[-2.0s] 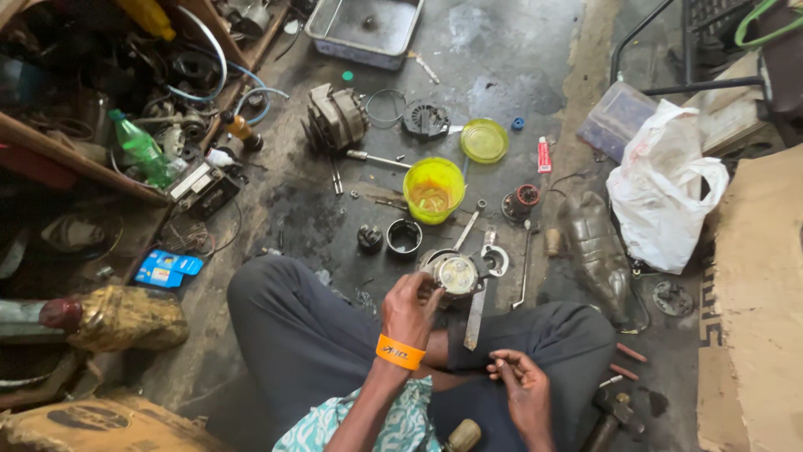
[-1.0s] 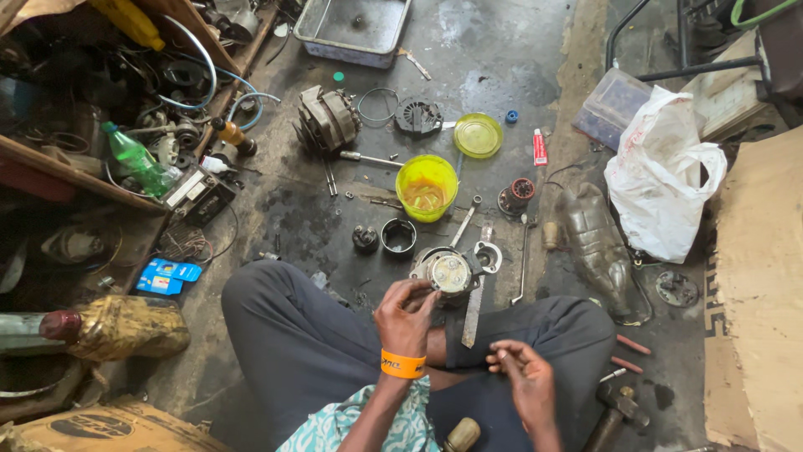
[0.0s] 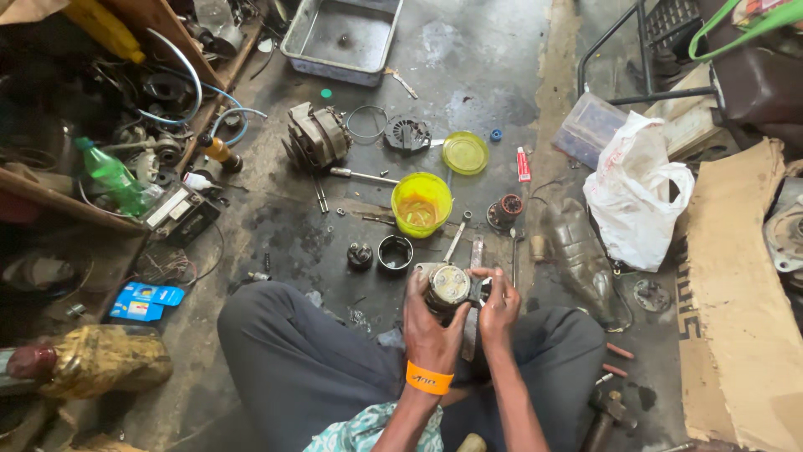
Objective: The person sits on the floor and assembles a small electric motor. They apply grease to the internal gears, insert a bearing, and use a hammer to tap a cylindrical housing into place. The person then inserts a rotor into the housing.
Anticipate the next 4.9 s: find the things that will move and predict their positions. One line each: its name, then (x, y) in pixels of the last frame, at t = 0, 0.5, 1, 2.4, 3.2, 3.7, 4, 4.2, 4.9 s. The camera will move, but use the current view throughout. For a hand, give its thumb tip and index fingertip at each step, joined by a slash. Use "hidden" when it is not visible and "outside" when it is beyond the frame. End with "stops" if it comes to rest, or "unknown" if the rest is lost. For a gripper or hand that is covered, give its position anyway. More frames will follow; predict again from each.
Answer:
round black cover plate: hidden hidden hidden (248, 297) (248, 297) (246, 309) (251, 262) (290, 277) (520, 371)
left hand: (463, 308)/(415, 271) (464, 304)/(431, 268) (460, 306)/(417, 266) (464, 313)/(437, 272) (317, 156)/(300, 138) (350, 155)/(341, 142) (332, 149)/(328, 137) (311, 156)/(310, 142) (433, 220)/(428, 210)
right hand: (500, 271)/(475, 274) (507, 276)/(484, 279) (499, 277)/(476, 280) (471, 315)/(483, 259) (364, 298)/(362, 273) (272, 319)/(238, 313) (264, 269)/(260, 260) (374, 285)/(371, 279) (551, 390)/(538, 343)

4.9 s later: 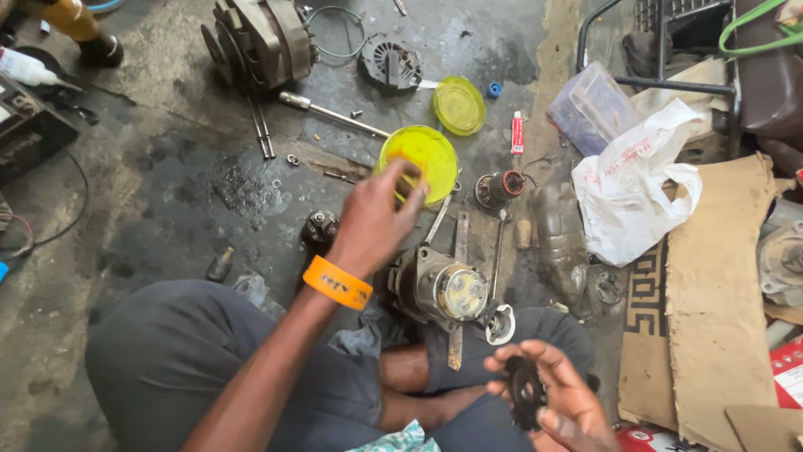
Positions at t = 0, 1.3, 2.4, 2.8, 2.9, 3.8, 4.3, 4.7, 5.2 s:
starter motor gear housing: (442, 288) (462, 300) stops
round black cover plate: (524, 390) (535, 387) (512, 384) (501, 367) (503, 365) (490, 371) (500, 349) (513, 324) (485, 298)
left hand: (425, 187)/(416, 171) (439, 342)/(487, 273) (446, 343)/(476, 271) (464, 330)/(478, 281) (473, 348)/(485, 313) (484, 345)/(498, 340) (452, 319)/(488, 237) (447, 337)/(497, 255) (462, 337)/(495, 254)
right hand: (547, 406)/(525, 345) (549, 447)/(549, 358) (534, 381)/(505, 356) (531, 366)/(503, 342) (531, 374)/(511, 339) (482, 416)/(512, 340) (487, 386)/(517, 310) (500, 356)/(519, 299) (476, 324)/(498, 276)

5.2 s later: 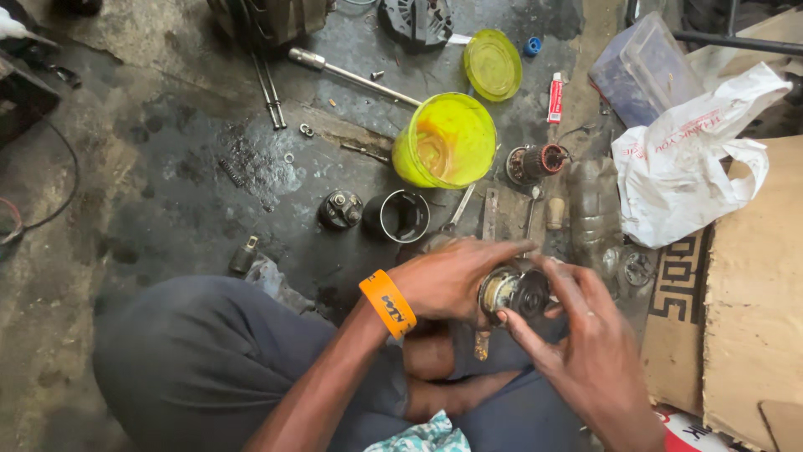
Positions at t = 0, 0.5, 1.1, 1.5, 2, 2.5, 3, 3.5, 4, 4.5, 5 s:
starter motor gear housing: (499, 289) (502, 291) (497, 298) (495, 298) (494, 294) (495, 288) (505, 291) (488, 290) (489, 289) (486, 282) (482, 278)
round black cover plate: (528, 295) (521, 301) (519, 313) (518, 314) (515, 308) (513, 301) (508, 299) (488, 299) (499, 301) stops
left hand: (493, 329)/(534, 240) (498, 335)/(534, 249) (491, 345)/(531, 243) (488, 345)/(531, 242) (486, 335)/(528, 245) (485, 332)/(523, 245) (514, 320)/(519, 258) (493, 318)/(502, 269) (506, 341)/(517, 270) (490, 355)/(536, 247) (490, 358)/(538, 237)
right hand: (510, 317)/(536, 265) (504, 317)/(536, 272) (516, 353)/(536, 277) (515, 355)/(531, 284) (521, 352)/(526, 268) (578, 371)/(590, 306) (527, 360)/(578, 341) (521, 350)/(570, 344) stops

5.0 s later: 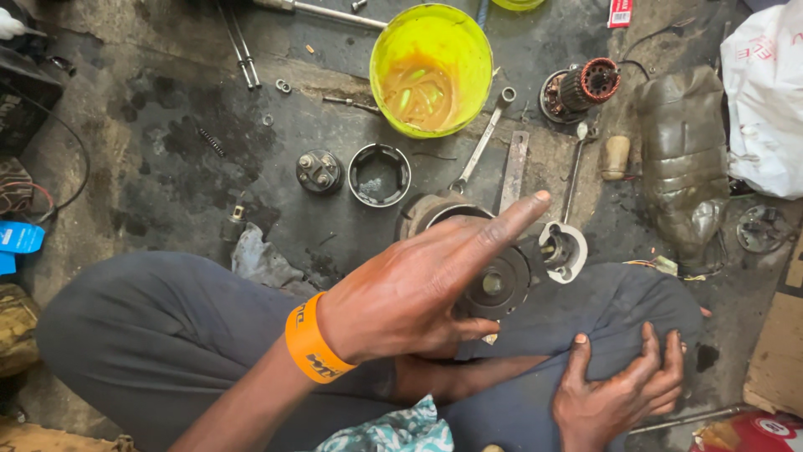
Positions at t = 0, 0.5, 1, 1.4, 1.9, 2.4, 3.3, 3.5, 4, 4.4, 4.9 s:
starter motor gear housing: (467, 247) (467, 247) (474, 259) (473, 263) (488, 262) (502, 247) (486, 244) (486, 244) (486, 244) (477, 235) (494, 237)
round black cover plate: (492, 282) (491, 281) (493, 295) (504, 317) (499, 280) (491, 271) (497, 262) (497, 262) (497, 262) (497, 250) (501, 255)
left hand: (488, 345)/(538, 189) (485, 349)/(533, 195) (464, 340)/(500, 222) (453, 338)/(499, 211) (487, 290)/(523, 200) (513, 267)/(523, 159) (489, 300)/(541, 180) (486, 302)/(540, 181) (511, 279)/(493, 153) (513, 269)/(485, 138) (505, 302)/(526, 149)
right hand: (578, 332)/(644, 332) (579, 335)/(645, 334) (634, 346)/(638, 321) (538, 326)/(526, 294) (556, 248)/(550, 196) (545, 145)/(515, 130) (591, 289)/(662, 270) (597, 270)/(661, 252) (629, 233)/(648, 233) (636, 248)/(664, 235) (605, 299)/(684, 287)

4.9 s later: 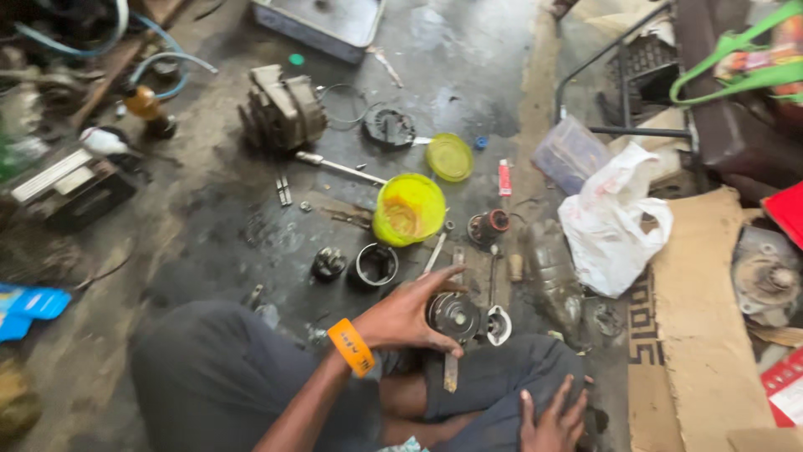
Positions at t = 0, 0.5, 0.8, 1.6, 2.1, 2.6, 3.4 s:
black cylindrical motor casing: (375, 265) (375, 265) (375, 265) (375, 265) (371, 266) (360, 262) (150, 252)
left hand: (458, 360)/(463, 261) (453, 340)/(455, 260) (373, 248)/(370, 218) (366, 274)/(363, 240) (359, 289)/(361, 242) (315, 221)/(329, 217) (87, 243)/(148, 212)
right hand: (523, 391)/(572, 375) (505, 271)/(544, 239) (483, 252)/(520, 210) (447, 319)/(449, 299) (482, 291)/(489, 282) outside (388, 368)/(383, 339)

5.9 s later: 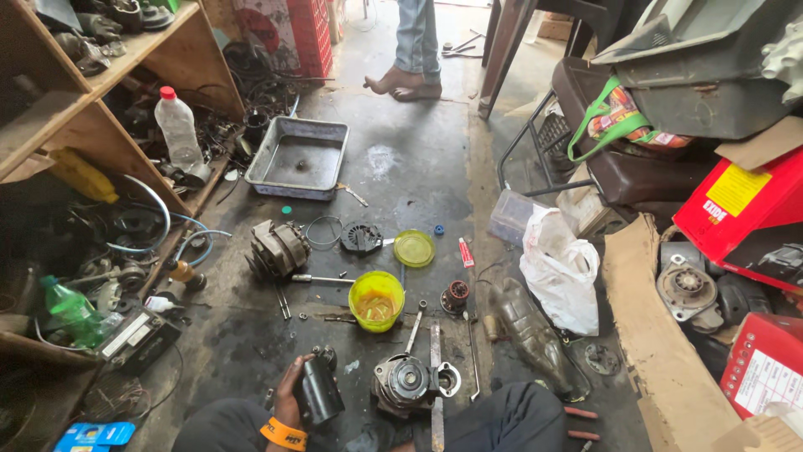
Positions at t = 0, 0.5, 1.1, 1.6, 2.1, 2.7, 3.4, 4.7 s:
black cylindrical motor casing: (319, 388) (318, 394) (295, 415) (314, 418) (351, 416) (372, 431) outside (544, 325)
left hand: (297, 355)/(316, 351) (298, 359)/(316, 357) (285, 375)/(301, 375) (285, 381)/(319, 376) (309, 388)/(344, 382) (311, 400)/(390, 358) (462, 436)/outside (569, 311)/(556, 331)

